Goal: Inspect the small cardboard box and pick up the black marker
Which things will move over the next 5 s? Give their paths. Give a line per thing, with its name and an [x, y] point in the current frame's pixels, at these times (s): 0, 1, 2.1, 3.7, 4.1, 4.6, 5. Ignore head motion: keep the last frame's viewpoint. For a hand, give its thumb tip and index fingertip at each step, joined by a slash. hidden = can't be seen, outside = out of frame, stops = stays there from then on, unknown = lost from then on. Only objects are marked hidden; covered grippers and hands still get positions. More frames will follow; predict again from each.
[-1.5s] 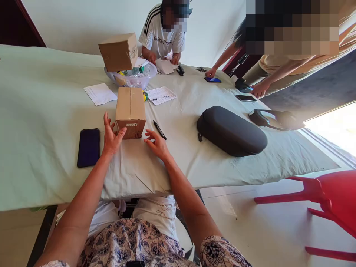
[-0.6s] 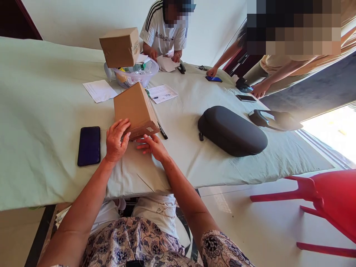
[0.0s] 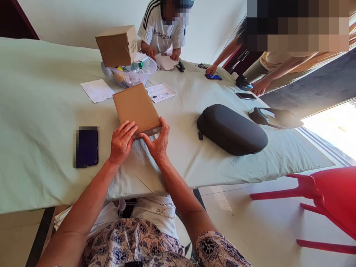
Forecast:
small cardboard box with scribbled corner: [137, 111] [136, 115] [133, 113] [138, 121] [137, 122] [138, 123] [139, 124]
left hand: [134, 135]/[137, 127] [124, 134]/[127, 129] [143, 144]/[150, 132] [127, 133]/[114, 122] [128, 133]/[114, 123] [127, 133]/[116, 125] [128, 133]/[119, 126]
right hand: [140, 133]/[159, 118] [154, 128]/[155, 127] [150, 130]/[154, 120] [167, 126]/[163, 121] [164, 124]/[164, 120] [142, 131]/[152, 125] [132, 131]/[143, 116]

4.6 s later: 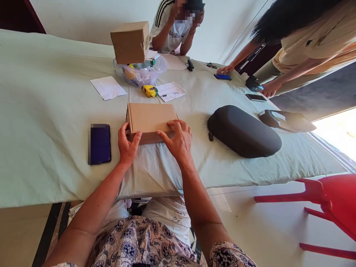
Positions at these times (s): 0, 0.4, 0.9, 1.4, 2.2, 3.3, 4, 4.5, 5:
small cardboard box with scribbled corner: [152, 122] [154, 123] [156, 123] [156, 123] [155, 129] [148, 118] stops
left hand: [141, 132]/[129, 123] [142, 132]/[131, 124] [142, 132]/[131, 123] [140, 131]/[131, 121] [128, 128]/[127, 122] [138, 133]/[129, 124] [142, 134]/[128, 121] [147, 135]/[126, 120] [148, 136]/[127, 119]
right hand: [156, 130]/[166, 125] [146, 130]/[156, 115] [130, 131]/[129, 107] [129, 113]/[134, 104] [142, 112]/[137, 108] [164, 130]/[162, 117] [166, 130]/[162, 119] [163, 132]/[160, 120] [163, 132]/[161, 120]

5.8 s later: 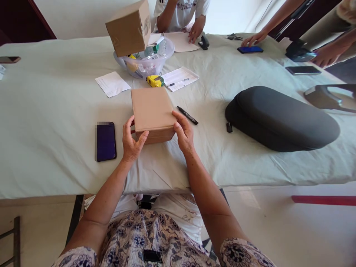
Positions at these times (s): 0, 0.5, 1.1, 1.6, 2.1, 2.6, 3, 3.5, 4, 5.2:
small cardboard box with scribbled corner: [154, 115] [154, 116] [153, 113] [154, 112] [155, 112] [141, 114] [153, 116] [152, 115] [150, 116] [156, 104]
left hand: [147, 132]/[133, 117] [150, 134]/[133, 118] [149, 136]/[140, 122] [149, 136]/[148, 125] [146, 133]/[139, 119] [134, 126]/[110, 113] [148, 132]/[133, 120] [145, 129]/[130, 120] [139, 128]/[128, 121] [132, 126]/[127, 123]
right hand: [174, 122]/[170, 112] [157, 131]/[173, 112] [173, 120]/[179, 111] [159, 129]/[182, 107] [158, 133]/[181, 107] [168, 130]/[163, 126] [156, 129]/[176, 110] [172, 121]/[178, 113] [180, 118]/[178, 115] [181, 119]/[190, 105]

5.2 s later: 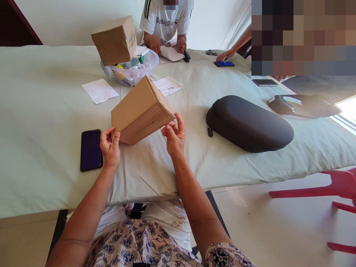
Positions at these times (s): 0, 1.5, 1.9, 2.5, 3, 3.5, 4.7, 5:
small cardboard box with scribbled corner: [141, 111] [128, 110] [124, 111] [149, 117] [158, 125] [146, 115] [136, 113] [133, 112]
left hand: [118, 133]/[113, 130] [131, 137]/[108, 125] [140, 139]/[103, 123] [146, 146]/[120, 125] [145, 152]/[127, 126] [140, 154]/[117, 122] [145, 150]/[115, 121] [143, 148]/[114, 121]
right hand: [166, 125]/[173, 112] [140, 144]/[139, 132] [141, 142]/[136, 134] [157, 145]/[176, 112] [187, 128]/[173, 115] unknown

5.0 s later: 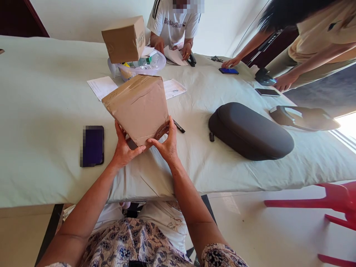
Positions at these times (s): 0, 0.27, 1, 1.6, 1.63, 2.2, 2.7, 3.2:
small cardboard box with scribbled corner: [139, 111] [140, 112] [143, 111] [139, 108] [139, 108] [143, 111] [149, 118] [139, 121]
left hand: [146, 147]/[118, 118] [144, 148]/[119, 118] [145, 148]/[121, 118] [143, 149]/[123, 122] [141, 149]/[122, 123] [100, 129]/[123, 120] [122, 129]/[120, 127] unknown
right hand: [147, 139]/[167, 115] [158, 131]/[165, 119] [161, 130]/[167, 122] [164, 129]/[166, 118] [165, 129]/[167, 117] [172, 127]/[178, 114] [172, 127]/[177, 116] [162, 130]/[165, 120]

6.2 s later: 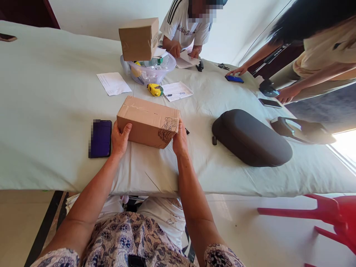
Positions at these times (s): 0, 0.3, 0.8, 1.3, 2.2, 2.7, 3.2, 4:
small cardboard box with scribbled corner: [148, 122] [144, 119] [146, 118] [148, 116] [144, 116] [145, 116] [145, 115] [148, 114]
black marker: [187, 131] [187, 131] [187, 131] [187, 131] [187, 131] [180, 124] [185, 120] [197, 122]
right hand: [179, 123]/[172, 116] [164, 136]/[165, 121] [162, 135]/[162, 126] [173, 109]/[169, 109] [165, 115]/[166, 110] [178, 124]/[179, 119] [176, 125]/[179, 118] [184, 121]/[181, 115]

